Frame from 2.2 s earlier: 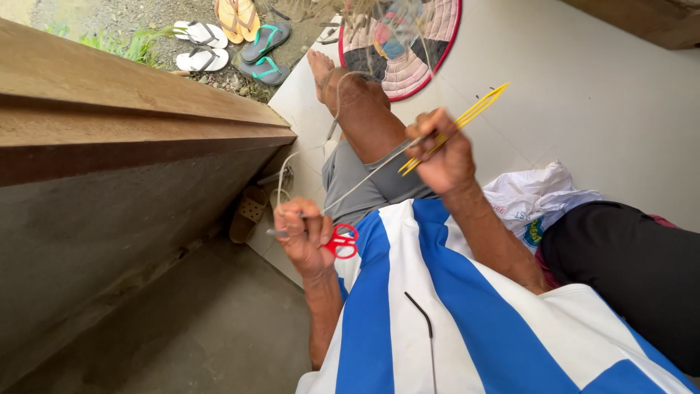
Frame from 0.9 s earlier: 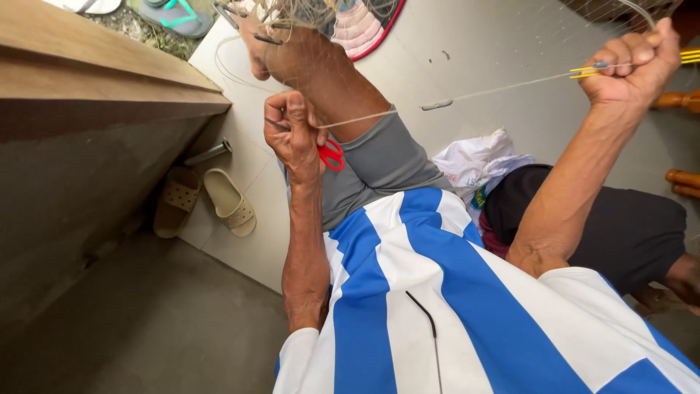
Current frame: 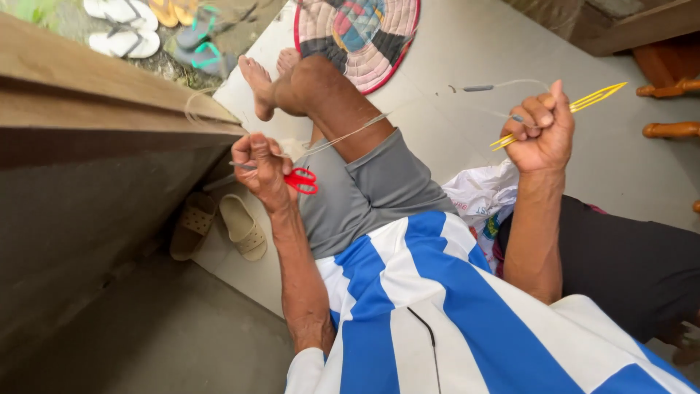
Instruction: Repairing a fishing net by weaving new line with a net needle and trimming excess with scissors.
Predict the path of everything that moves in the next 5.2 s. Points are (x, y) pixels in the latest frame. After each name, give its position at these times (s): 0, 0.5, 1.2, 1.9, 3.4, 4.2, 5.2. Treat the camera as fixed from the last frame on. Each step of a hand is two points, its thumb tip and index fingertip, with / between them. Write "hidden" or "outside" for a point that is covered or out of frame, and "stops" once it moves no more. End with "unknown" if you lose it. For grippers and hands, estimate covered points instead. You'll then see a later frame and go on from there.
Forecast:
yellow net needle: (560, 114) (515, 151) (398, 134) (579, 68) (462, 121) (377, 142) (404, 111)
red-handled scissors: (289, 177) (333, 201) (364, 277) (286, 194) (339, 203) (343, 201) (348, 222)
fishing net with weighted line: (377, 118) (403, 57) (322, 104) (360, 130) (355, 82) (336, 76) (355, 98)
left hand: (256, 137)/(258, 142) (304, 142)/(330, 143) (352, 262)/(370, 252) (228, 163)/(245, 143) (322, 149)/(339, 141) (320, 179)/(335, 169) (347, 195)/(350, 197)
right hand: (558, 83)/(553, 112) (505, 126)/(492, 133) (392, 122)/(392, 133) (587, 37)/(544, 53) (448, 96)/(429, 112) (356, 136)/(338, 154) (398, 89)/(367, 88)

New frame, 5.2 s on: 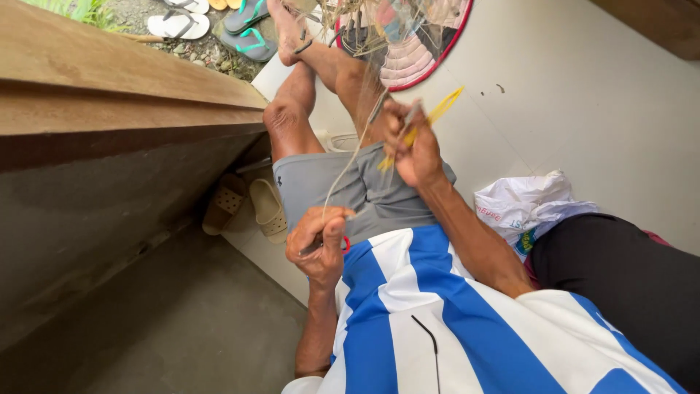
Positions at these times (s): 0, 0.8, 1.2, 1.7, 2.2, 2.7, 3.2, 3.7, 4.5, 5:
yellow net needle: (422, 127) (573, 98) (620, 111) (661, 103) (635, 108) (594, 140) (429, 170) (402, 133) (543, 155) (475, 229)
red-handled scissors: (339, 245) (259, 273) (294, 179) (296, 183) (301, 189) (278, 179) (365, 229) (320, 274) (273, 209) (239, 200)
fishing net with weighted line: (366, 115) (323, 177) (363, 114) (396, 142) (384, 148) (379, 145) (362, 118) (304, 162) (339, 177) (309, 206)
left hand: (340, 218)/(346, 219) (208, 267)/(228, 277) (241, 144)/(256, 141) (256, 138)/(270, 139) (264, 143)/(274, 144) (236, 134)/(252, 129) (382, 169)/(383, 155) (295, 271)/(309, 264) (228, 179)/(230, 166) (182, 175)/(178, 160)
right hand: (418, 103)/(386, 100) (580, 61)/(553, 66) (629, 76)/(590, 81) (684, 57)/(657, 62) (672, 62)/(643, 69) (589, 107)/(562, 111) (403, 156)/(390, 154) (385, 127)/(383, 113) (540, 127)/(519, 131) (457, 229)/(445, 240)

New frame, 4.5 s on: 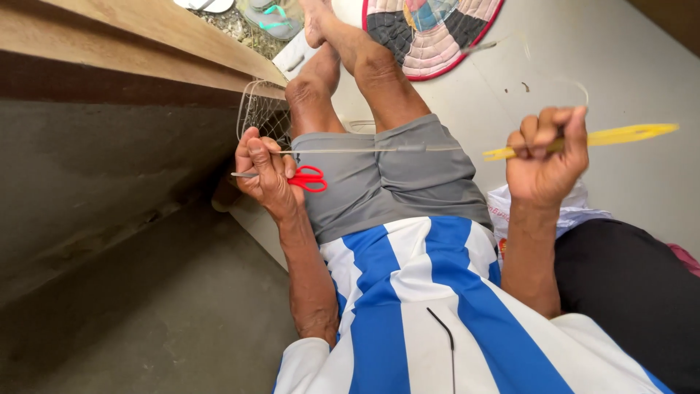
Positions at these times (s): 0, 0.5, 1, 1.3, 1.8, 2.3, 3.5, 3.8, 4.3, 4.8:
yellow net needle: (582, 141) (499, 216) (466, 196) (418, 177) (466, 96) (581, 151) (468, 125) (582, 118) (655, 127) (670, 117)
red-handled scissors: (294, 178) (260, 168) (313, 203) (372, 229) (316, 262) (328, 182) (360, 229) (315, 241) (357, 187) (364, 190)
fishing net with weighted line: (366, 149) (332, 178) (359, 148) (372, 105) (354, 150) (400, 151) (374, 94) (377, 166) (428, 138) (443, 130)
left hand: (253, 144)/(255, 131) (207, 135)/(203, 121) (258, 166)/(266, 145) (351, 188)/(364, 163) (265, 267)/(293, 260) (278, 144)/(299, 134) (357, 221)/(364, 211) (274, 233)/(287, 219) (344, 139)/(349, 128) (363, 145)/(364, 138)
right hand: (581, 112)/(559, 114) (480, 214)/(466, 225) (429, 196)/(422, 188) (376, 180)/(365, 172) (463, 64)/(450, 72) (586, 120)/(559, 126) (457, 105)/(449, 119) (597, 90)/(571, 98) (677, 88)/(640, 92) (690, 78)/(663, 71)

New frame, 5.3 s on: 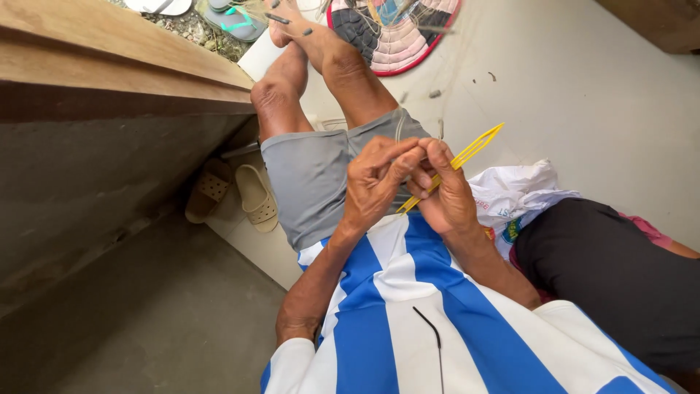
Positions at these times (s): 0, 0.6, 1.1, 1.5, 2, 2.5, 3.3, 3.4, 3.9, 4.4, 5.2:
yellow net needle: (452, 166) (432, 159) (435, 177) (436, 176) (421, 183) (443, 177) (375, 193) (375, 203) (385, 204) (392, 199) (426, 190)
red-handled scissors: (349, 200) (359, 210) (344, 212) (318, 221) (321, 231) (299, 241) (323, 271) (328, 271) (313, 275) (306, 265) (317, 246)
fishing net with weighted line: (399, 98) (367, 102) (363, 112) (342, 126) (340, 154) (307, 158) (281, 158) (280, 152) (252, 151) (266, 149) (314, 150)
left hand: (414, 157)/(418, 139) (360, 169)/(363, 163) (349, 165)/(346, 155) (309, 178)/(306, 167) (319, 197)/(316, 187) (261, 226)/(258, 219) (301, 253)/(305, 248) (305, 251)/(309, 245) (283, 257)/(287, 246) (269, 245)/(270, 235) (287, 229)/(299, 227)
right hand: (433, 147)/(423, 143) (415, 137)/(405, 132) (416, 190)/(418, 185) (384, 202)/(376, 177) (376, 184)/(378, 199) (411, 180)/(398, 186) (341, 185)/(310, 184) (339, 194)/(309, 188) (327, 229)/(318, 219) (345, 212)/(339, 217) (365, 190)/(361, 197)

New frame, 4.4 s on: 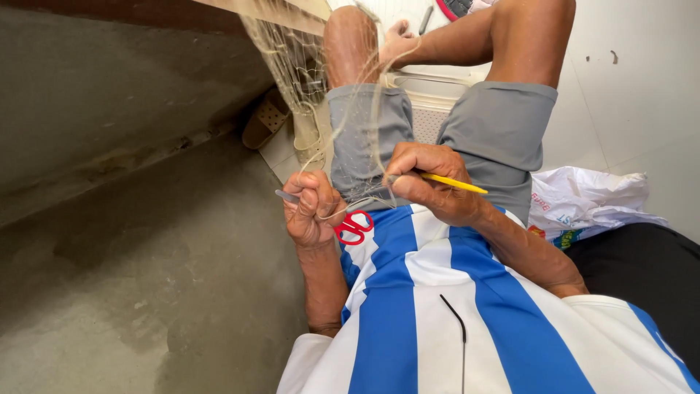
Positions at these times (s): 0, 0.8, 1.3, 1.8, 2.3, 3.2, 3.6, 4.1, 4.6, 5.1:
yellow net needle: (448, 182) (491, 181) (512, 185) (522, 183) (499, 151) outside (690, 156) (608, 98) (600, 96) (502, 139)
red-handled scissors: (340, 221) (356, 206) (412, 178) (362, 188) (375, 177) (401, 156) (380, 123) (321, 133) (317, 129) (418, 171)
fishing net with weighted line: (328, 93) (378, 106) (421, 86) (402, 91) (414, 87) (518, 127) (497, 110) (409, 84) (427, 71) (483, 16)
left hand: (309, 192)/(313, 183) (330, 182)/(343, 182) (435, 129)/(438, 129) (388, 158)/(387, 147) (420, 189)/(433, 186) (428, 123)/(443, 119) (385, 65)/(398, 58) (284, 76)/(292, 51) (274, 73)/(282, 52) (430, 106)/(451, 94)
right hand: (393, 182)/(385, 186) (422, 163)/(415, 169) (442, 164)/(440, 172) (467, 168)/(472, 155) (447, 152)/(426, 156) outside/(696, 95) (693, 128)/(671, 148) (556, 73)/(552, 60) (572, 66)/(548, 51) (427, 133)/(434, 118)

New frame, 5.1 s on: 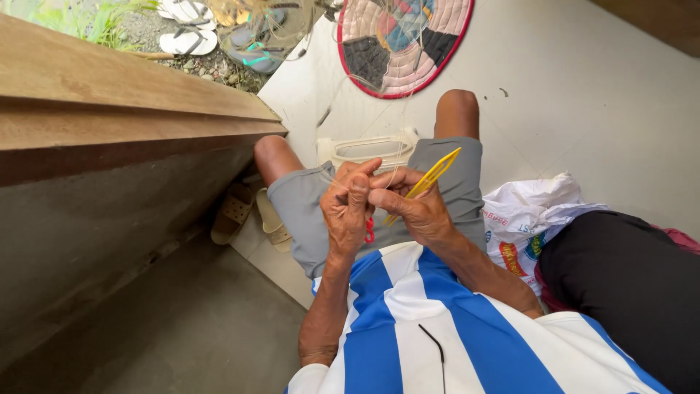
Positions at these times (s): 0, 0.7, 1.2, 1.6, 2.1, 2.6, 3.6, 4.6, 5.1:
yellow net needle: (425, 184) (452, 122) (663, 144) (694, 88) (681, 87) (448, 174) (405, 220) (599, 115) (653, 87)
red-handled scissors: (367, 227) (286, 261) (306, 206) (347, 160) (331, 160) (333, 185) (339, 247) (304, 194) (335, 177)
fishing net with weighted line: (377, 104) (325, 145) (384, 159) (430, 122) (417, 116) (378, 107) (336, 112) (386, 138) (407, 116)
left hand: (359, 175)/(374, 161) (221, 282)/(262, 263) (244, 168)/(277, 167) (301, 107)/(335, 114) (279, 117)/(316, 116) (374, 168)/(400, 171) (335, 215)/(347, 205) (260, 148)/(278, 149) (302, 131)/(316, 127)
right hand: (366, 194)/(369, 181) (436, 114)/(434, 119) (693, 107)/(673, 60) outside/(687, 95) outside/(697, 62) (439, 149)/(408, 161) (360, 210)/(342, 230) (612, 73)/(577, 79) (689, 38)/(665, 35)

